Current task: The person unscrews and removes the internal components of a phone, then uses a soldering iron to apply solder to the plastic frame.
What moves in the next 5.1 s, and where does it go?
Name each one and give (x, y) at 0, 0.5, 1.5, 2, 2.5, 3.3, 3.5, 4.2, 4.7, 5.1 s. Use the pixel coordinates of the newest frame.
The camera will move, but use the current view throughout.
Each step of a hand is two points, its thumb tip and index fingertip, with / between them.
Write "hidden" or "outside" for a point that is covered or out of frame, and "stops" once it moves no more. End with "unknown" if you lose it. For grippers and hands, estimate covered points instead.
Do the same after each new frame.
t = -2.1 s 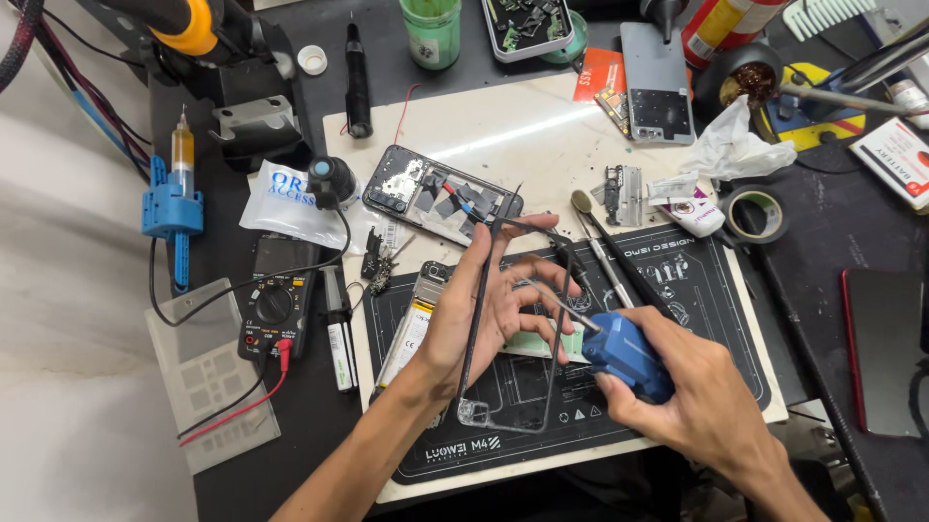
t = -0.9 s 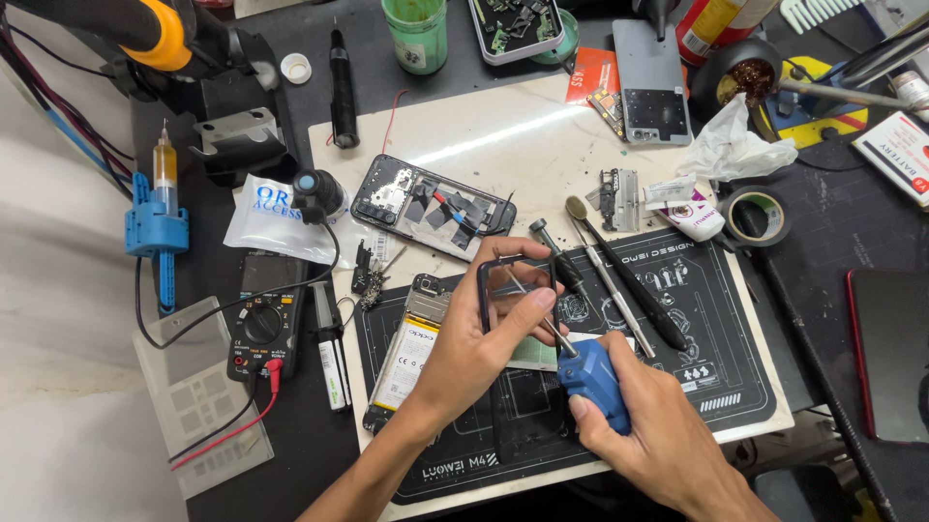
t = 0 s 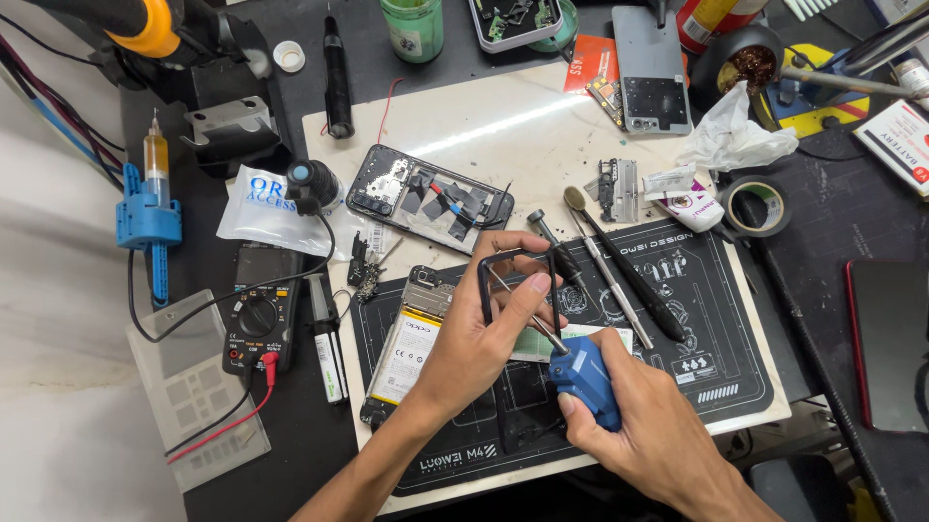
black plastic phone frame: (523, 351) (523, 349) (525, 351) (524, 351) (523, 351) (523, 353) (525, 352) (525, 356) (531, 384) (617, 410)
blue electric rotary tool with metal rod: (586, 380) (588, 379) (585, 380) (585, 382) (587, 382) (588, 382) (591, 377) (592, 374) (664, 390) (718, 420)
left hand: (542, 280)/(543, 248) (537, 276)/(541, 246) (539, 279)/(540, 247) (536, 277)/(540, 246) (537, 279)/(542, 246) (541, 281)/(543, 247) (541, 284)/(543, 249) (547, 287)/(550, 254) (566, 336)/(579, 275) (610, 372)/(621, 280)
right hand: (566, 401)/(578, 352) (562, 398)/(584, 356) (564, 404)/(578, 353) (564, 408)/(578, 352) (564, 406)/(582, 353) (566, 407)/(581, 345) (569, 402)/(586, 337) (570, 404)/(588, 342) (653, 362)/(601, 329) (682, 406)/(627, 362)

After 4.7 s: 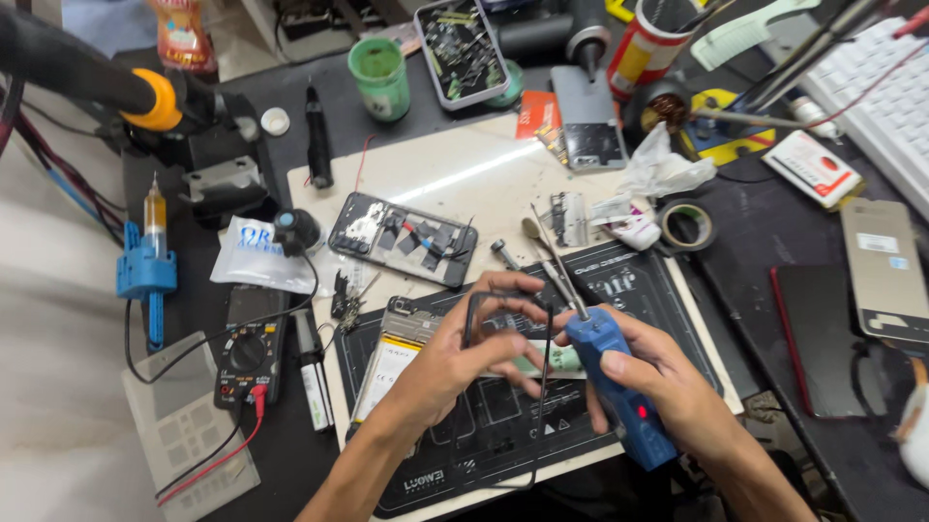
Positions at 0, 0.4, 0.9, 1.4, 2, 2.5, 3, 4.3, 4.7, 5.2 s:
black plastic phone frame: (501, 389) (576, 402) (625, 390) (628, 367) (626, 359) (647, 359) (679, 331) (682, 343) (673, 332) (622, 320)
blue electric rotary tool with metal rod: (618, 383) (660, 401) (705, 351) (698, 338) (707, 335) (729, 342) (765, 316) (754, 357) (744, 346) (750, 316)
left hand: (527, 341)/(536, 288) (565, 367)/(570, 288) (567, 272)/(560, 267) (561, 296)/(544, 284) (553, 303)/(529, 296) (562, 332)/(547, 315) (493, 277)/(490, 263) (575, 327)/(576, 311) (550, 295)/(555, 291) (547, 227)/(555, 263)
right hand: (603, 357)/(562, 336) (625, 388)/(582, 360) (653, 382)/(650, 326) (657, 374)/(654, 326) (674, 381)/(662, 325) (707, 390)/(688, 336) (747, 351)/(735, 300) (725, 410)/(712, 345) (720, 400)/(713, 334) (787, 307)/(690, 282)

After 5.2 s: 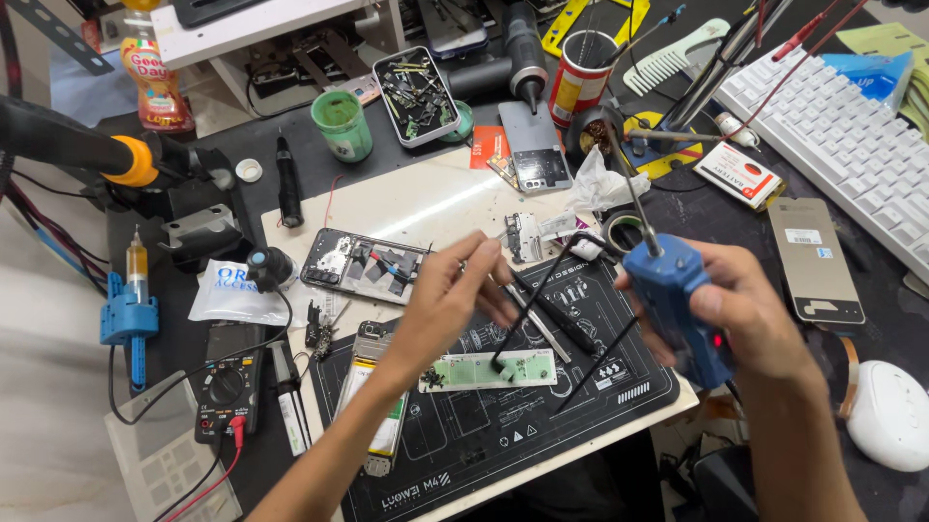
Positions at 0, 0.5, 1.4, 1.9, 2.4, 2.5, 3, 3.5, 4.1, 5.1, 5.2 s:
black plastic phone frame: (569, 322) (533, 334) (468, 321) (468, 325) (473, 334) (474, 340) (473, 351) stops
blue electric rotary tool with metal rod: (678, 309) (613, 318) (576, 346) (572, 361) (571, 363) (572, 360) (569, 359) (568, 362) (568, 361) (565, 367) (565, 369)
left hand: (496, 242)/(508, 276) (506, 238)/(578, 258) (461, 227)/(520, 246) (461, 233)/(518, 251) (464, 234)/(521, 258) (469, 239)/(525, 263) (475, 249)/(534, 278) stops
right hand: (701, 296)/(629, 284) (601, 300)/(565, 274) (552, 365)/(561, 315) (548, 382)/(559, 330) (549, 383)/(559, 333) (549, 378)/(561, 334) (543, 376)/(561, 335) (545, 379)/(557, 339) (544, 377)/(558, 336) (543, 390)/(555, 342) (543, 390)/(555, 342)

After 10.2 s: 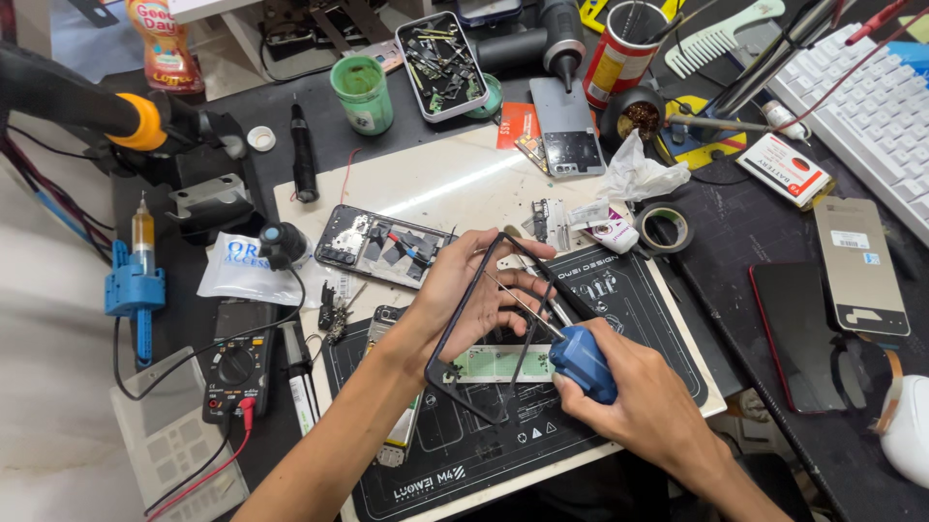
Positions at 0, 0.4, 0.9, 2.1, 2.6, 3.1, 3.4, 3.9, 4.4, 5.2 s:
black plastic phone frame: (489, 326) (486, 310) (484, 305) (486, 322) stops
blue electric rotary tool with metal rod: (584, 362) (596, 353) (591, 338) (591, 355) (583, 355) (582, 356) stops
left hand: (494, 231)/(553, 255) (479, 216)/(537, 233) (466, 212)/(524, 221) (481, 222)/(541, 243) stops
right hand: (560, 386)/(571, 338) (565, 375)/(580, 328) (564, 364)/(575, 308) (567, 378)/(571, 327) (558, 377)/(568, 329) (558, 380)/(565, 333) (560, 382)/(566, 338) (559, 386)/(569, 342) stops

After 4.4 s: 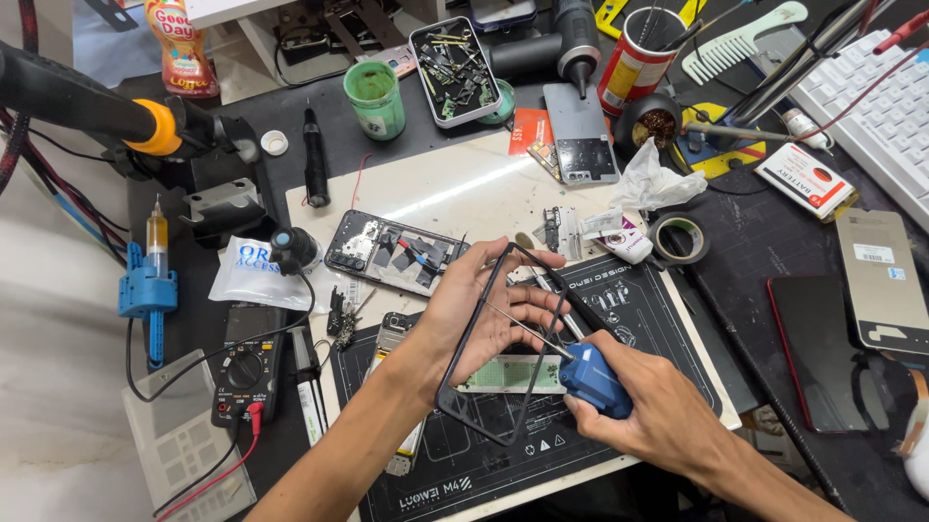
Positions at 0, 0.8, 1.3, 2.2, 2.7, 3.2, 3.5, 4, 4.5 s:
black plastic phone frame: (502, 342) (500, 341) (502, 338) (503, 340) (501, 335) (503, 337) (512, 340) (574, 381) (591, 420)
blue electric rotary tool with metal rod: (595, 380) (594, 380) (595, 377) (596, 376) (594, 380) (595, 377) (619, 359) (665, 374) (662, 406)
left hand: (503, 240)/(561, 264) (500, 240)/(560, 261) (498, 236)/(560, 260) (502, 238)/(562, 262) (496, 235)/(556, 259) (498, 238)/(558, 259) (503, 241)/(561, 259) (555, 266)/(585, 258) (575, 291)/(576, 283)
right hand: (572, 406)/(581, 359) (571, 406)/(581, 362) (570, 401)/(578, 352) (571, 401)/(582, 357) (573, 404)/(580, 358) (575, 402)/(581, 354) (594, 383)/(587, 347) (658, 351)/(607, 329) (640, 399)/(597, 366)

